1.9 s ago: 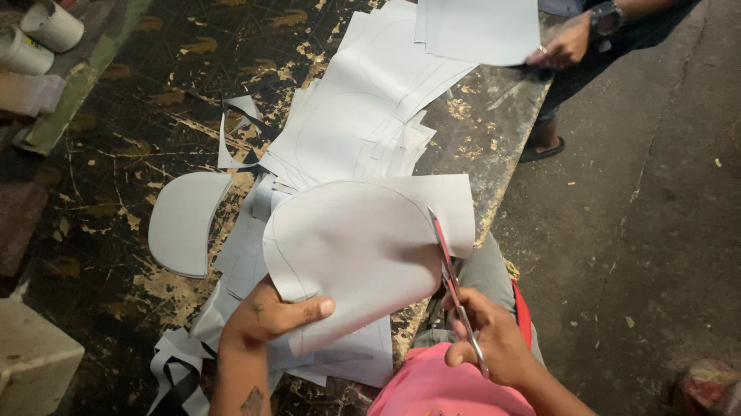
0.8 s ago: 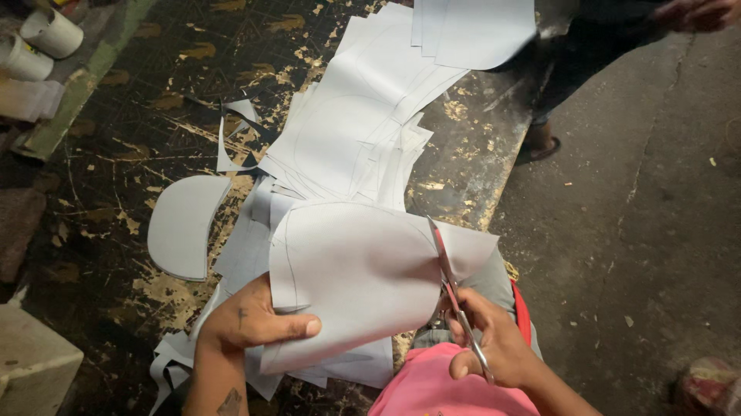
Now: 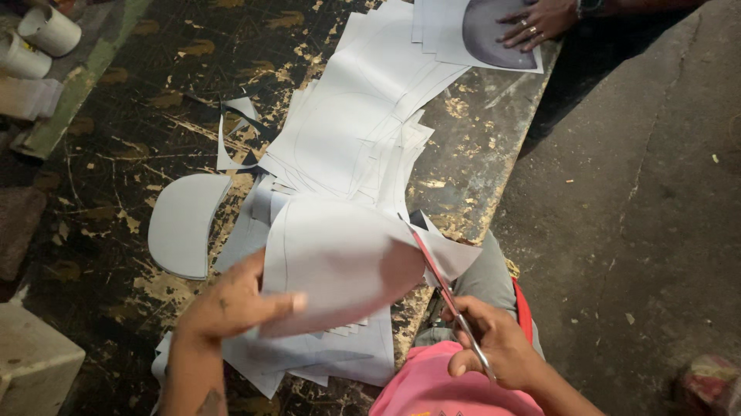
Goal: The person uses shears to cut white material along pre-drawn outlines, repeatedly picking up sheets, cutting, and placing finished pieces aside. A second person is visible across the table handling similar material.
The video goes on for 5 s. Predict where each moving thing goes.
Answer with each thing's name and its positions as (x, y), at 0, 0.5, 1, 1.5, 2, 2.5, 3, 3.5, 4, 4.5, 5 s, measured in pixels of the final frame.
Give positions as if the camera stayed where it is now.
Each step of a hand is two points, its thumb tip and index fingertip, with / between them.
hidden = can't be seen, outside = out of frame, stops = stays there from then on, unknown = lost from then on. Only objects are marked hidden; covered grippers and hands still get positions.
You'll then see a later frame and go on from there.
white sheet with cap-brim outline: (343, 261) (346, 248) (342, 235) (339, 231) (354, 250) (358, 247) (368, 236) (388, 226) (358, 284) (352, 273) (348, 278)
left hand: (300, 296)/(305, 245) (297, 219)/(292, 215) (304, 196)/(285, 186) (293, 191)/(288, 170) (326, 175)/(312, 135) (325, 161)/(324, 148) (328, 201)/(336, 149) (348, 237)/(360, 183) (349, 263)/(378, 206) (349, 256)/(373, 196) (345, 255)/(373, 202)
right hand: (449, 371)/(446, 320) (437, 377)/(437, 326) (434, 376)/(436, 327) (439, 378)/(436, 325) (453, 378)/(436, 312) (438, 368)/(438, 319) (439, 365)/(441, 320) (447, 369)/(444, 316) (457, 373)/(442, 311) (438, 367)/(444, 314) (442, 366)/(445, 318)

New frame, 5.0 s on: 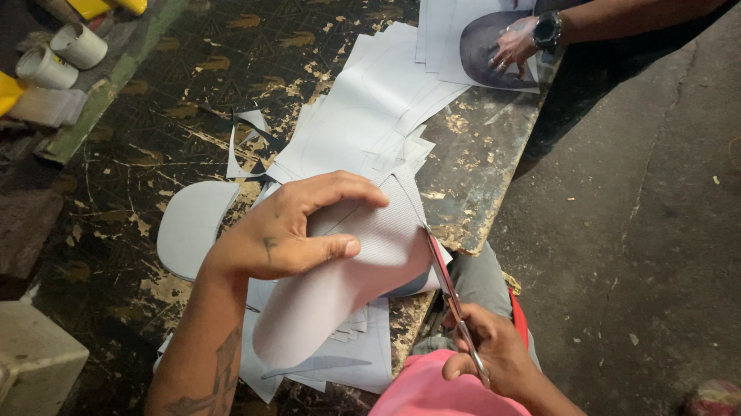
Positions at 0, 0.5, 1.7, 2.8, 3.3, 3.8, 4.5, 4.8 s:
red and silver shears: (452, 300) (457, 305) (449, 299) (460, 292) (446, 298) (446, 307) (434, 310) (435, 308)
white sheet with cap-brim outline: (353, 277) (355, 291) (345, 296) (331, 229) (343, 261) (351, 284) (335, 251) (336, 253)
left hand: (350, 255)/(379, 207) (366, 272)/(401, 237) (356, 284)/(408, 245) (272, 245)/(267, 231) (293, 278)/(314, 292) (347, 316)/(356, 293) (376, 272)/(382, 254) (382, 273)/(389, 254)
right hand: (443, 374)/(447, 327) (458, 382)/(448, 319) (438, 372)/(445, 327) (442, 356)/(451, 325) (439, 357)/(446, 329) (441, 367)/(445, 338) (440, 382)/(434, 329) (436, 380)/(434, 331)

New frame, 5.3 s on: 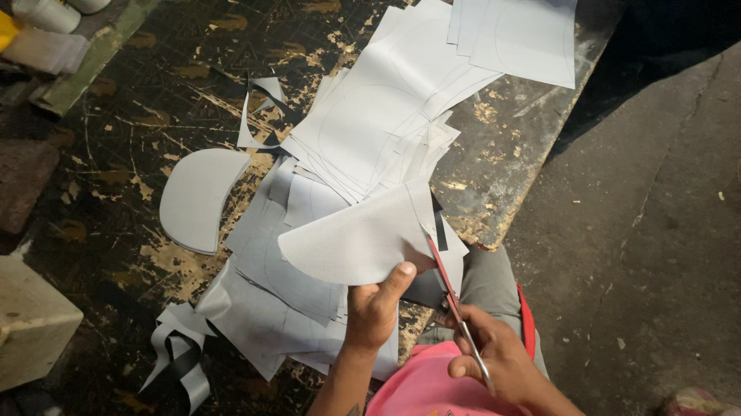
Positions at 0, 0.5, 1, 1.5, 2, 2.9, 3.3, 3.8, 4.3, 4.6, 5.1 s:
red and silver shears: (452, 303) (452, 300) (458, 298) (475, 300) (472, 295) (469, 299) (474, 304) (476, 297) (477, 294) (480, 300) (475, 296)
white sheet with cap-brim outline: (361, 238) (362, 236) (370, 237) (398, 250) (396, 254) (386, 259) (401, 270) (408, 269) (411, 272) (414, 272) (406, 262)
left hand: (408, 265)/(419, 247) (409, 264)/(415, 250) (354, 246)/(355, 227) (391, 281)/(391, 264) (388, 283)/(388, 261) (365, 288)/(372, 268) (378, 298)/(384, 281) (385, 303)/(392, 281) (392, 307)/(397, 283) (399, 313)/(400, 286) (382, 306)/(386, 280)
right hand: (447, 371)/(444, 326) (441, 367)/(447, 328) (454, 372)/(457, 329) (466, 376)/(467, 321) (461, 366)/(463, 322) (474, 379)/(462, 323) (477, 379)/(460, 317) (471, 369)/(462, 320) (472, 365)/(462, 321) (466, 362)/(462, 317) (461, 368)/(465, 318)

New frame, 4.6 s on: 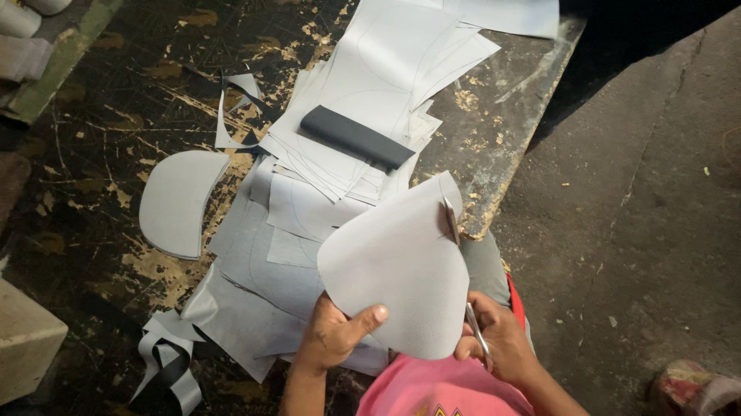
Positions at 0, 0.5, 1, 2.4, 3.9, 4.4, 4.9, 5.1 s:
red and silver shears: (465, 289) (462, 285) (467, 286) (463, 259) (435, 269) (444, 273) (452, 276) (455, 277)
white sheet with cap-brim outline: (397, 266) (389, 256) (400, 266) (411, 290) (182, 220) (175, 204) stops
left hand: (383, 309)/(385, 280) (366, 302)/(370, 275) (380, 318)/(385, 292) (392, 347)/(399, 324) (157, 233)/(143, 234) (147, 210)/(137, 213) (152, 211)/(137, 212) (154, 214)/(129, 212)
right hand: (454, 352)/(450, 306) (450, 358)/(453, 307) (454, 354)/(456, 303) (445, 336)/(442, 295) (409, 309)/(416, 283) unknown

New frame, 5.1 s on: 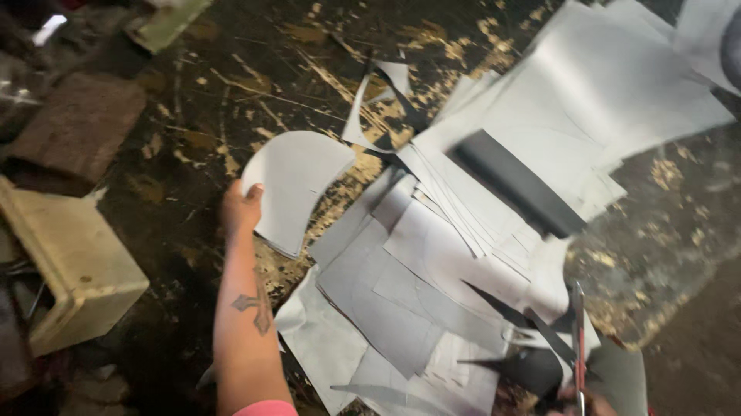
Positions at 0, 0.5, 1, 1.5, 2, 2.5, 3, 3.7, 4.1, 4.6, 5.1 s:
red and silver shears: (580, 358) (648, 408) outside outside outside outside outside outside outside outside outside
white sheet with cap-brim outline: (293, 185) (331, 246) stops
white and black offcut: (535, 361) (535, 361) (533, 365) (434, 329) (446, 348) (483, 307) (465, 286) (636, 350) (649, 353) (646, 359) (660, 357)
left hand: (263, 185)/(238, 176) (518, 355)/(522, 324) (535, 399)/(540, 384) (397, 341)/(392, 308) (432, 366)/(443, 346) (452, 401)/(486, 378) (461, 372)/(446, 345) outside/(698, 380) outside/(728, 400) outside/(726, 394) outside/(726, 394)
right hand: (537, 396)/(552, 371) outside outside outside outside outside outside outside outside outside outside

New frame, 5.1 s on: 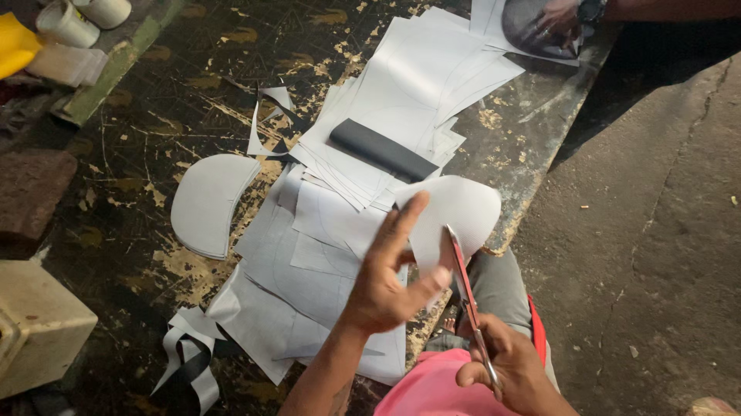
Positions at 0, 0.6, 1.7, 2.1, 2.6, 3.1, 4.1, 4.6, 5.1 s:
red and silver shears: (469, 306) (467, 297) (452, 288) (437, 311) (450, 310) (461, 309) (435, 326) (420, 312) (420, 310)
white and black offcut: (449, 220) (446, 238) (405, 239) (372, 270) (366, 287) (378, 312) (361, 213) (380, 235) (380, 236)
left hand: (439, 269)/(419, 195) (437, 278)/(416, 197) (407, 265)/(399, 209) (350, 306)/(351, 275) (364, 345)/(365, 321) (367, 346)/(355, 320) (360, 229)/(361, 195) (376, 258)/(366, 220) (378, 264)/(364, 212)
right hand: (460, 378)/(461, 331) (447, 373)/(458, 325) (443, 361)/(446, 324) (458, 363)/(434, 344) (461, 354)/(447, 340) (465, 353)/(457, 339) (470, 383)/(435, 366) (432, 380)/(413, 341) (430, 380)/(416, 339)

